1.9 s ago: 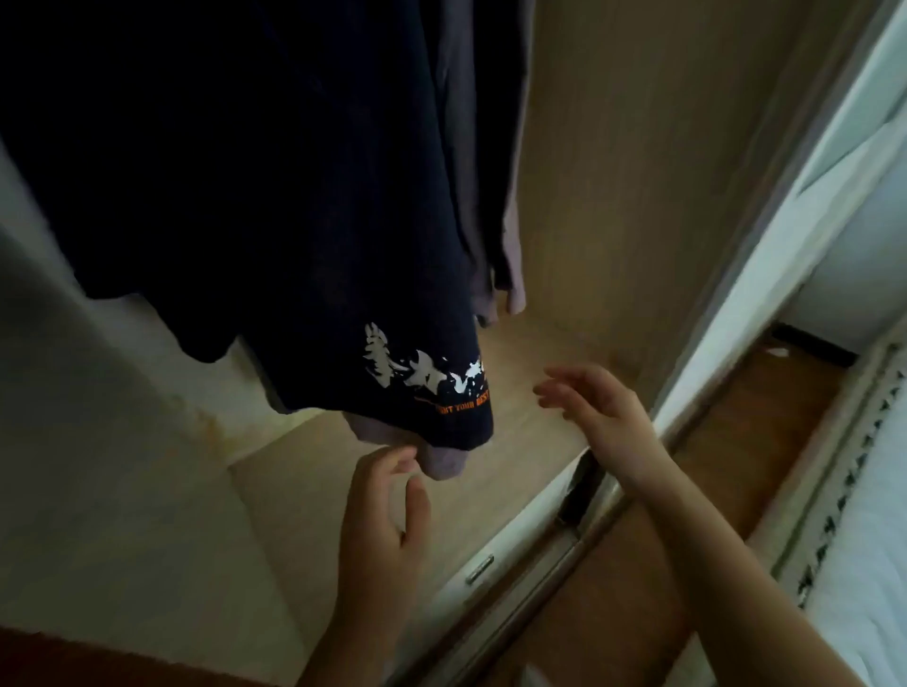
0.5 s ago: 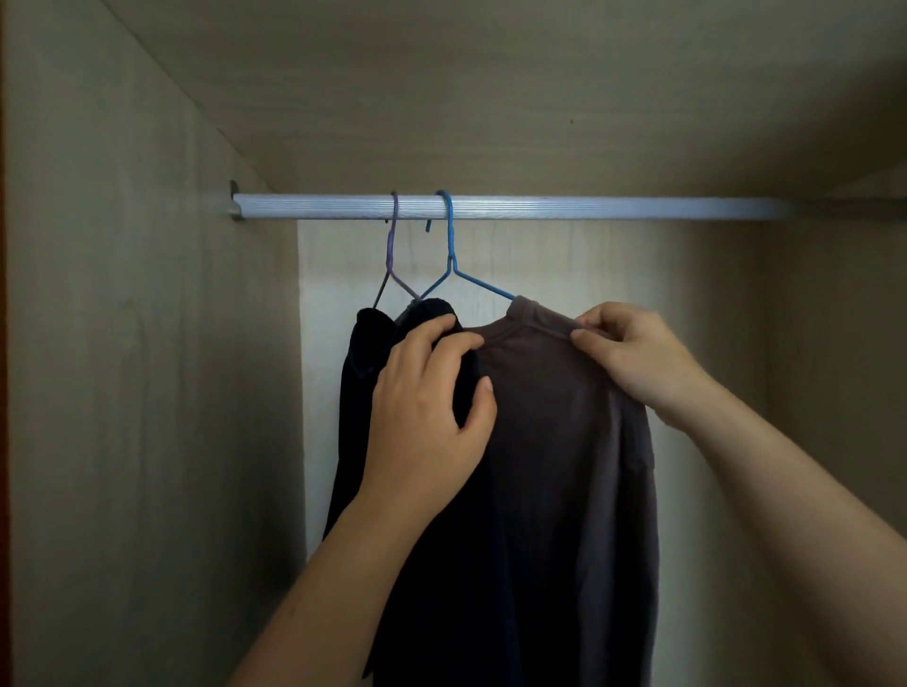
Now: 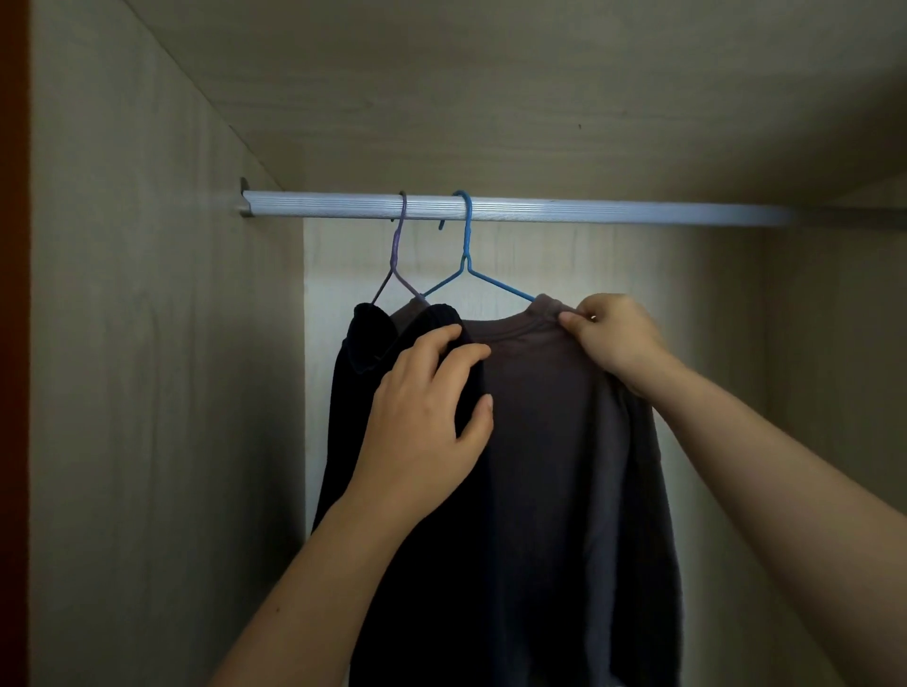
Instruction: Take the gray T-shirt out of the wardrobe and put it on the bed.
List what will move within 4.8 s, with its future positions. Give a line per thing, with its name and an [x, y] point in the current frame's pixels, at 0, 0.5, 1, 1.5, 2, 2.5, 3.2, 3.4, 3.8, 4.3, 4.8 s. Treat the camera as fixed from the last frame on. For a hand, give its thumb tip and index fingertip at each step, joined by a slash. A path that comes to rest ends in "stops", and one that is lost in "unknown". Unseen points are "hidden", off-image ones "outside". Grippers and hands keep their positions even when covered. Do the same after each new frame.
gray T-shirt on blue hanger: [567, 482] [616, 469] outside hidden hidden hidden hidden hidden hidden hidden hidden
left hand: [489, 394]/[484, 345] [510, 403]/[506, 356] [577, 537]/[596, 484] outside unknown
right hand: [562, 307]/[567, 328] [658, 280]/[662, 297] outside unknown

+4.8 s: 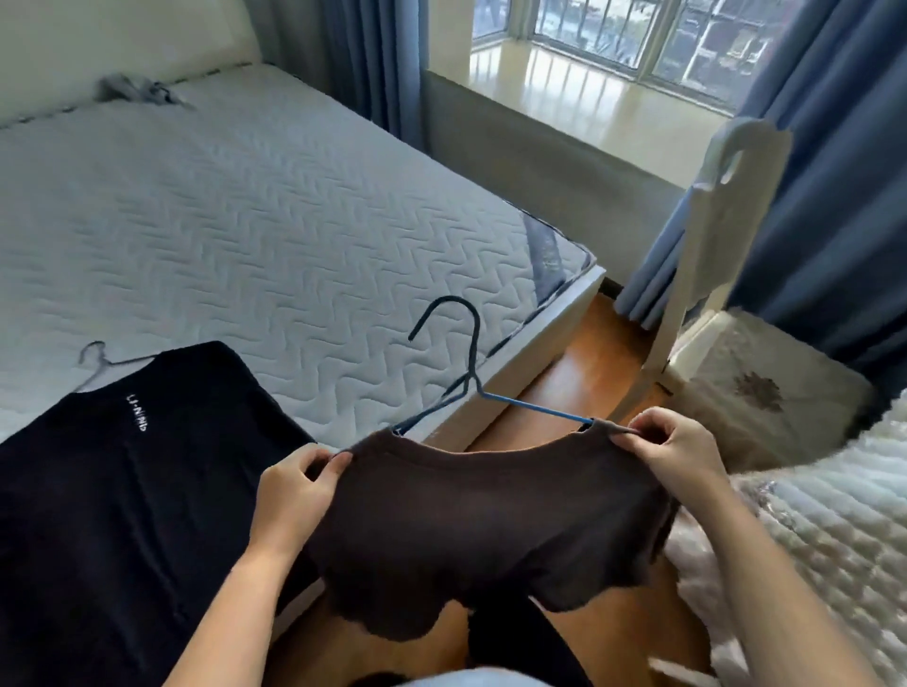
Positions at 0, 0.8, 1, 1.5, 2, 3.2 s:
gray T-shirt on blue hanger: [482, 524] [387, 316] [372, 310] [338, 309] [303, 312] [326, 320]
left hand: [348, 451]/[347, 469] [286, 355]/[286, 363] [273, 339]/[268, 358] [227, 338]/[231, 348] [200, 318]/[202, 331] [274, 359]/[283, 368]
right hand: [611, 438]/[626, 444] [440, 265]/[443, 258] [419, 259]/[418, 257] [366, 257]/[367, 263] [323, 248]/[324, 253] [402, 307]/[404, 305]

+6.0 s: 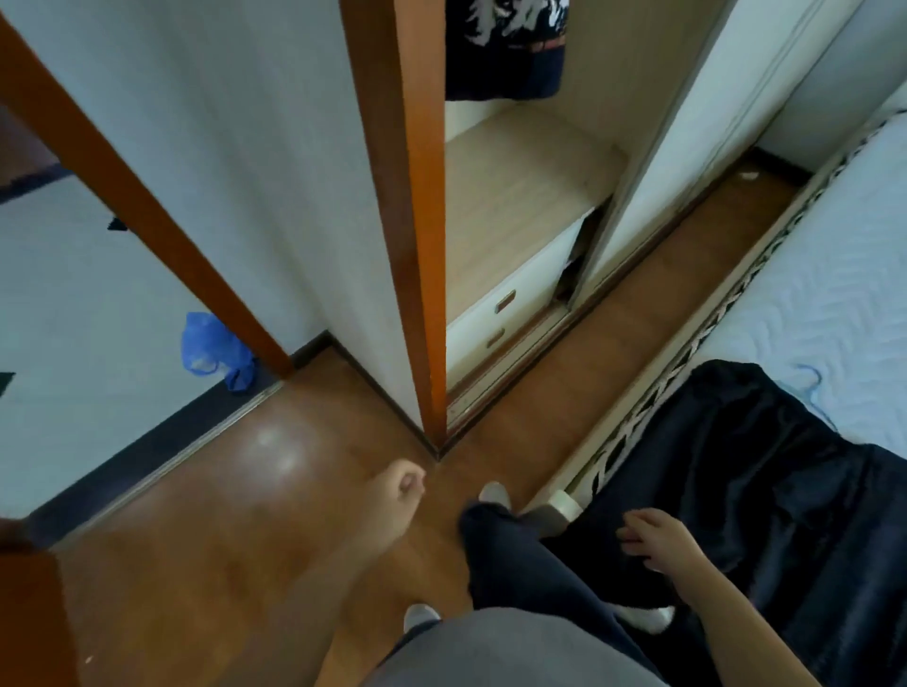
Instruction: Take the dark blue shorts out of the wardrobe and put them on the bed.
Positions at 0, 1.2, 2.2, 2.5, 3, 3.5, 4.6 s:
dark blue shorts on purple hanger: [503, 45] [503, 45] outside outside outside outside [608, 371]
left hand: [424, 475]/[428, 473] outside outside outside outside outside [648, 232]/[618, 242]
right hand: [629, 516]/[622, 518] outside outside outside outside outside [835, 383]/[822, 392]

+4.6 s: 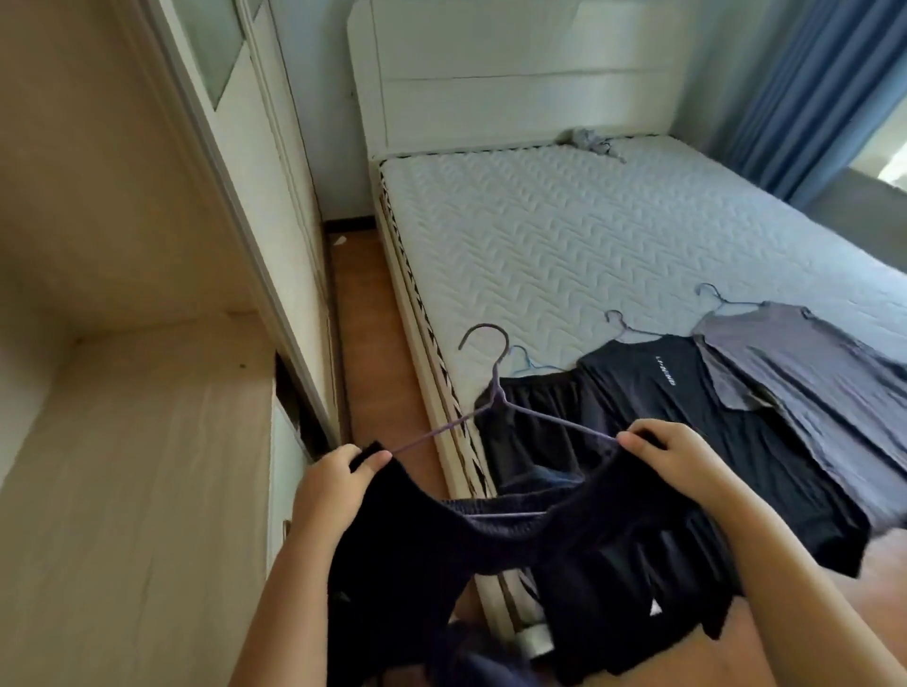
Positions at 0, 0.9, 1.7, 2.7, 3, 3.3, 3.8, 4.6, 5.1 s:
dark blue shorts on purple hanger: [475, 559] outside outside outside outside outside outside [892, 372] [888, 375]
left hand: [386, 442]/[370, 471] outside outside outside outside outside outside [842, 294]/[830, 302] [829, 303]/[820, 309]

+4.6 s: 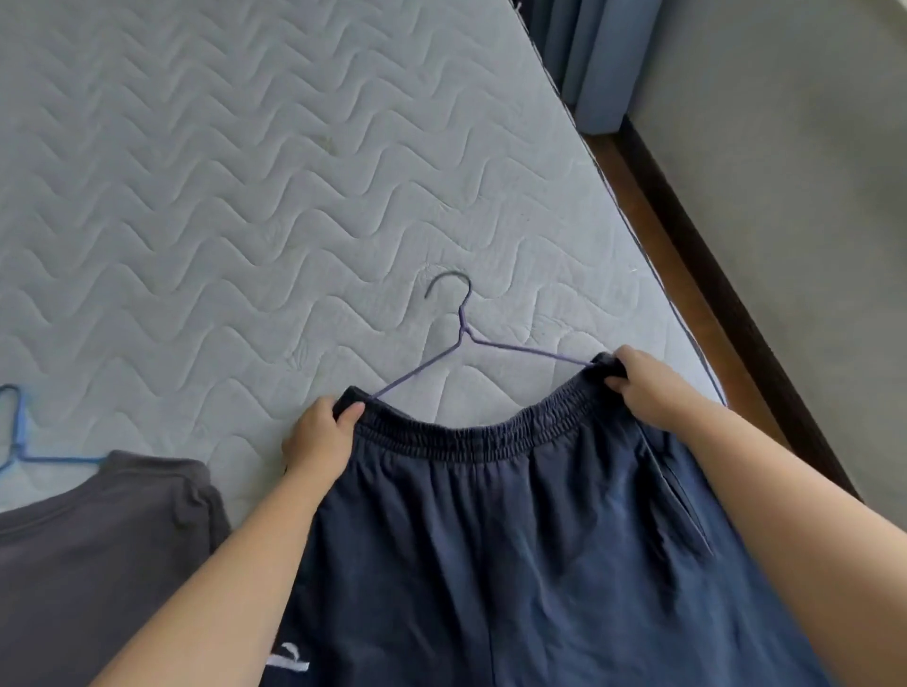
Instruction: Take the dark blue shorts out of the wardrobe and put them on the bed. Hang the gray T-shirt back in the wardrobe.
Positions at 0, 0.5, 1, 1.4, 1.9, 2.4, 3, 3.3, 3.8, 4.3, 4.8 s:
dark blue shorts on purple hanger: [496, 559] [504, 554] [500, 586] [508, 586] stops
left hand: [353, 396]/[339, 408] [360, 401]/[351, 408] [330, 477]/[309, 449] outside outside unknown
right hand: [608, 378]/[611, 366] [596, 374]/[607, 369] [664, 456]/[667, 429] outside outside outside unknown

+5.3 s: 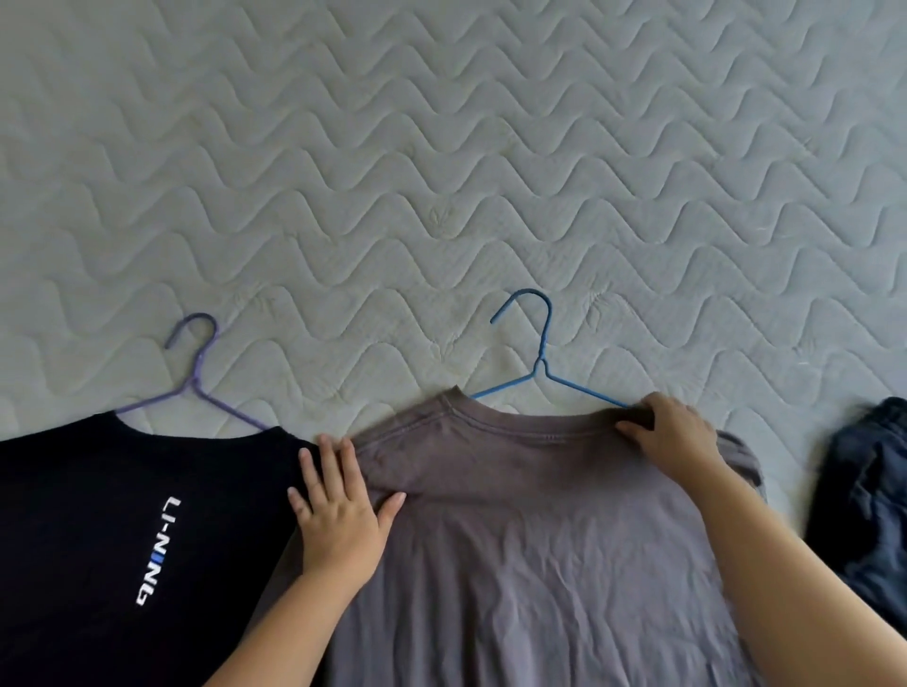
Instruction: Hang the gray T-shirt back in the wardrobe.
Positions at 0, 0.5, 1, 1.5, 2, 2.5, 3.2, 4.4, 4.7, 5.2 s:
gray T-shirt on blue hanger: [531, 559] [552, 686] outside hidden hidden hidden hidden hidden hidden hidden
left hand: [398, 474]/[350, 468] [352, 536]/[357, 499] unknown
right hand: [618, 421]/[637, 412] [720, 619]/[802, 650] outside unknown

